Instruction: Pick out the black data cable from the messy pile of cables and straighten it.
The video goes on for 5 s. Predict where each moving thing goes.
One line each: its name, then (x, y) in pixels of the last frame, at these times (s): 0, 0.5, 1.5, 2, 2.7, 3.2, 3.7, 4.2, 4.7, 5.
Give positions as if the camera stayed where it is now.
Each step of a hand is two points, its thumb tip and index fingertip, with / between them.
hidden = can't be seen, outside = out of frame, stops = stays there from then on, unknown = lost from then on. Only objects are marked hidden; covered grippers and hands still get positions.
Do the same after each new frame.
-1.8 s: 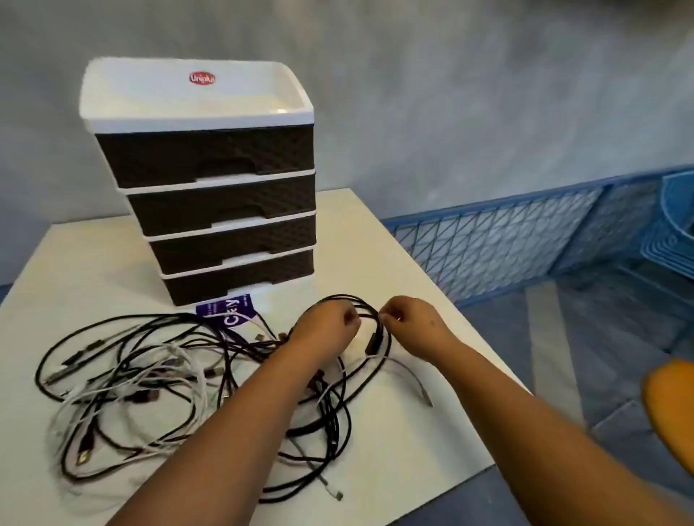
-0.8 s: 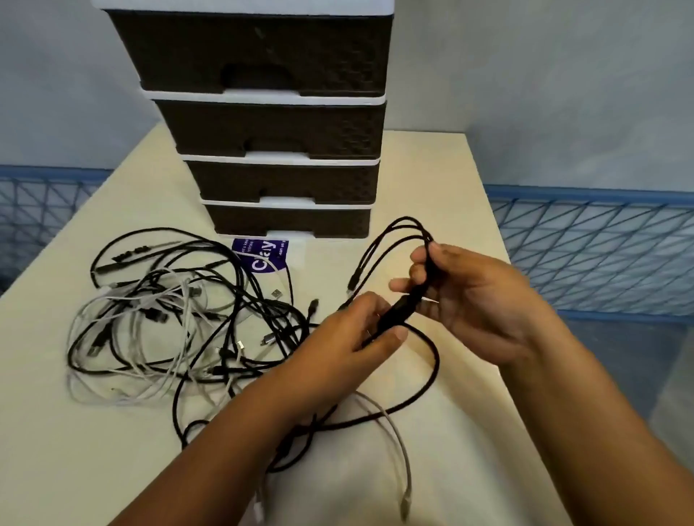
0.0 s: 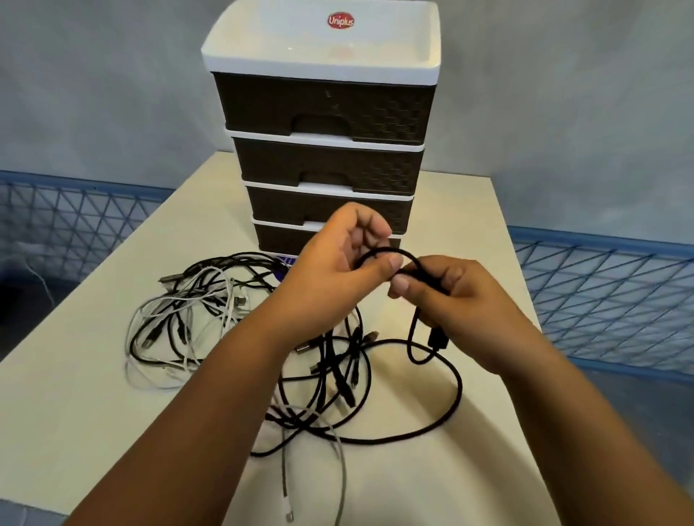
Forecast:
black multi-head data cable: (437, 334) (532, 270) (357, 266) (372, 273) (421, 297) hidden hidden hidden hidden hidden
tangled pile of black and white cables: (228, 325) (228, 325) (295, 353) (291, 350) (286, 345) (276, 338) stops
left hand: (396, 260)/(394, 238) (342, 278)/(338, 290) (317, 295)/(305, 253) unknown
right hand: (396, 281)/(389, 290) (546, 154)/(518, 190) (342, 176)/(336, 214) unknown

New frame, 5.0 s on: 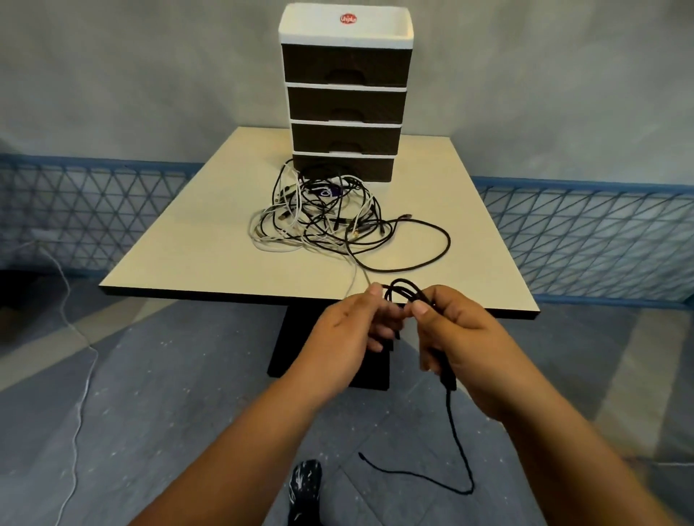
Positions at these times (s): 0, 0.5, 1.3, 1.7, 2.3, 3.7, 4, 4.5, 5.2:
black multi-head data cable: (447, 374) (359, 343) (269, 212) (261, 205) (257, 198) (268, 182) (265, 180) (256, 175) (252, 191)
black data cable: hidden hidden hidden (270, 141) (284, 145) (279, 98) (292, 104) (290, 110) (279, 182)
left hand: (378, 284)/(401, 315) (302, 206)/(317, 213) (237, 109)/(254, 109) (236, 114)/(252, 114) (228, 123)/(243, 123) (274, 116)/(290, 114) (290, 123)/(303, 125) (272, 106)/(277, 130) (248, 108)/(250, 125)
right hand: (414, 302)/(404, 315) (354, 346)/(355, 378) (282, 243)/(275, 244) (322, 173)/(318, 180) (292, 138)/(291, 146) (340, 129)/(356, 108) (294, 85)/(300, 101) (301, 97)/(300, 98) (306, 180)/(294, 176)

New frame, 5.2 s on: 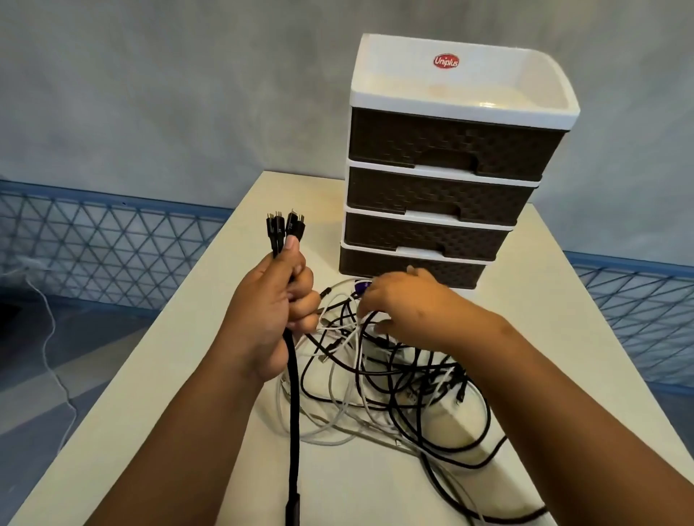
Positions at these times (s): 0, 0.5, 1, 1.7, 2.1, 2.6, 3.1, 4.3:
black multi-head data cable: (294, 423) (284, 422) (295, 427) (257, 457) outside hidden hidden (315, 517)
black data cable: (336, 358) (375, 268) outside (468, 248) outside hidden hidden hidden
left hand: (295, 237)/(298, 273) (300, 241)/(306, 265) (346, 258)/(356, 273) (343, 268)/(339, 315) (403, 406)/(425, 449) unknown
right hand: (374, 329)/(354, 315) (378, 252)/(388, 248) outside/(530, 13) (464, 251)/(475, 207) (482, 341)/(469, 349) outside outside (462, 402)/(459, 410)

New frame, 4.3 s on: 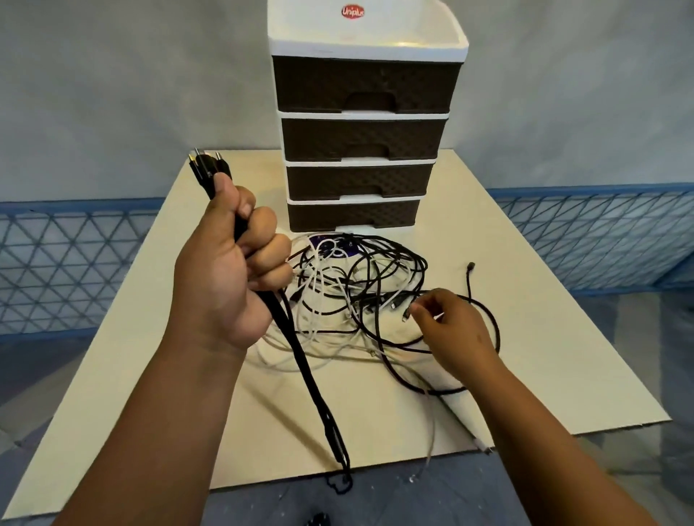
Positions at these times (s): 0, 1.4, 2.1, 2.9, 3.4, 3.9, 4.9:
black multi-head data cable: (309, 380) (339, 307) (339, 308) (304, 307) (327, 309) (325, 294) (323, 295)
black braided multi-head cable: (410, 304) (437, 186) (346, 210) (334, 257) (415, 157) (377, 252) (376, 164)
left hand: (223, 176)/(246, 215) (301, 159)/(315, 185) (345, 168)/(351, 181) (229, 135)/(246, 149) (324, 137)/(364, 169) (337, 142)/(343, 160) (333, 146)/(348, 158)
right hand: (415, 302)/(414, 310) (448, 159)/(441, 160) (334, 218)/(337, 218) (398, 258)/(398, 257) (390, 82)/(377, 70) (355, 230)/(351, 226) (352, 173)/(348, 161)

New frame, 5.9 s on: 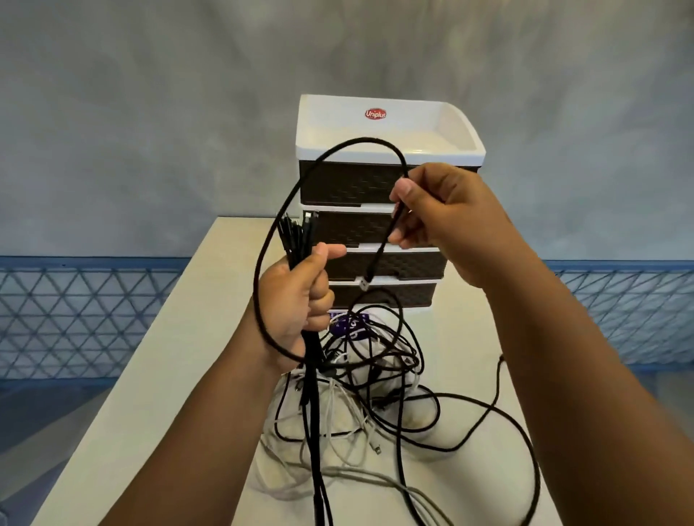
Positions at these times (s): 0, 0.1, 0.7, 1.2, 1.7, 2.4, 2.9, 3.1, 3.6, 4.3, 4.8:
black multi-head data cable: (312, 418) (305, 425) outside hidden hidden outside outside outside (289, 458) (364, 425) (359, 426)
black braided multi-head cable: (347, 143) (363, 163) (468, 389) hidden hidden outside outside (324, 499) (307, 439) (378, 419) (376, 404)
black cable with silver plugs: hidden hidden hidden hidden hidden hidden (405, 328) (405, 328) (371, 277) (418, 119) (408, 284)
left hand: (321, 245)/(342, 249) (321, 246)/(342, 252) (322, 300)/(356, 314) unknown
right hand: (399, 184)/(392, 200) (416, 198)/(410, 215) (551, 332)/(534, 350) unknown

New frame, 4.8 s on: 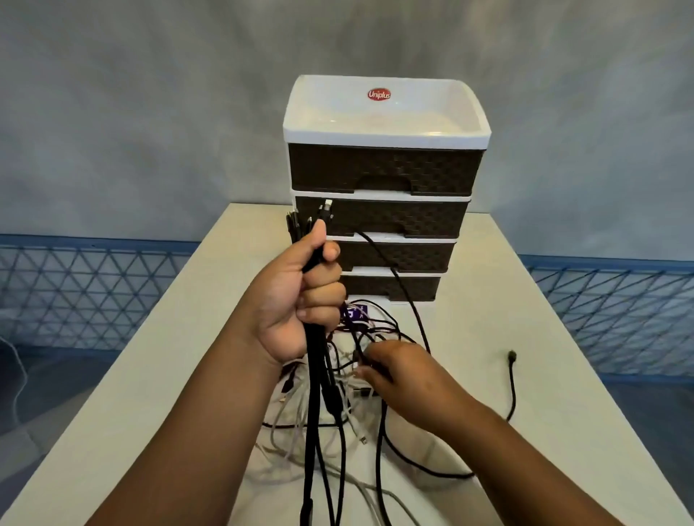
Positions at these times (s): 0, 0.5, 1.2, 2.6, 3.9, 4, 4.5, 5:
black multi-head data cable: (312, 423) (291, 430) (289, 442) (273, 438) (258, 481) (258, 487) outside outside
black braided multi-head cable: (333, 401) (311, 424) (303, 464) (289, 425) hidden hidden hidden hidden
black cable with silver plugs: (396, 277) (397, 268) (369, 253) (338, 348) (372, 280) (381, 285) (491, 465) outside
left hand: (322, 225)/(332, 254) (304, 255)/(321, 278) (333, 285)/(359, 317) (252, 253)/(254, 286) (305, 288)/(335, 283) (308, 300)/(343, 298) (371, 474)/(400, 481) outside
right hand: (349, 371)/(370, 381) (415, 225)/(405, 245) (401, 232)/(400, 239) (421, 325)/(425, 343) (449, 275)/(427, 283) (467, 261)/(441, 273) outside unknown

